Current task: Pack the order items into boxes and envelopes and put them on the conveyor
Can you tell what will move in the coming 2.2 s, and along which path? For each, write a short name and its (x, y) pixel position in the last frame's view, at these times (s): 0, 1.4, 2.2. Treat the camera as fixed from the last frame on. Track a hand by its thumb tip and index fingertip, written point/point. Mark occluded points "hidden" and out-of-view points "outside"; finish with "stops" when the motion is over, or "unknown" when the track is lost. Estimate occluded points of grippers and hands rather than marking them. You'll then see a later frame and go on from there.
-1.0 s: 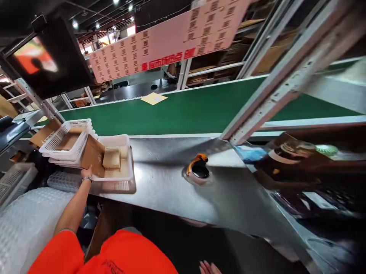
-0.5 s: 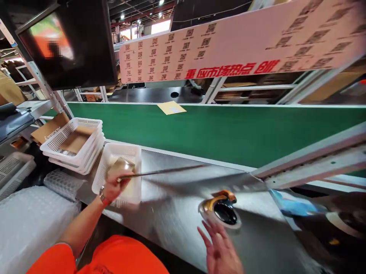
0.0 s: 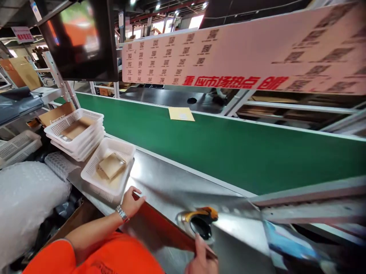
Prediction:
small brown cardboard box: (169, 227) (157, 208) (165, 226)
yellow tape dispenser: (198, 224) (198, 224) (206, 216)
left hand: (145, 196)/(140, 193) (151, 191)/(148, 185) (158, 208)/(156, 200)
right hand: (198, 235)/(196, 235) (178, 221)/(177, 211) (216, 223)/(217, 211)

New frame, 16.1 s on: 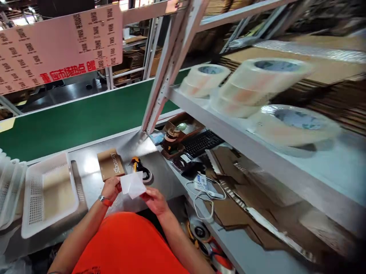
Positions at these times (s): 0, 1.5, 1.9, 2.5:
white shipping label: (133, 184) (110, 164) (112, 165) (109, 165)
right hand: (145, 189)/(145, 194) (112, 166)/(116, 170) (116, 168)/(121, 171) (108, 168)/(108, 160)

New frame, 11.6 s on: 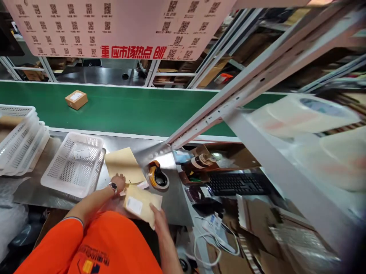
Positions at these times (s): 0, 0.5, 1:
white paper label slip: (142, 185) (147, 196) (131, 198)
left hand: (125, 184)/(125, 181) (132, 195)/(136, 189) (122, 194)/(126, 187)
right hand: (150, 204)/(150, 205) (132, 189)/(133, 186) (140, 195)/(140, 194)

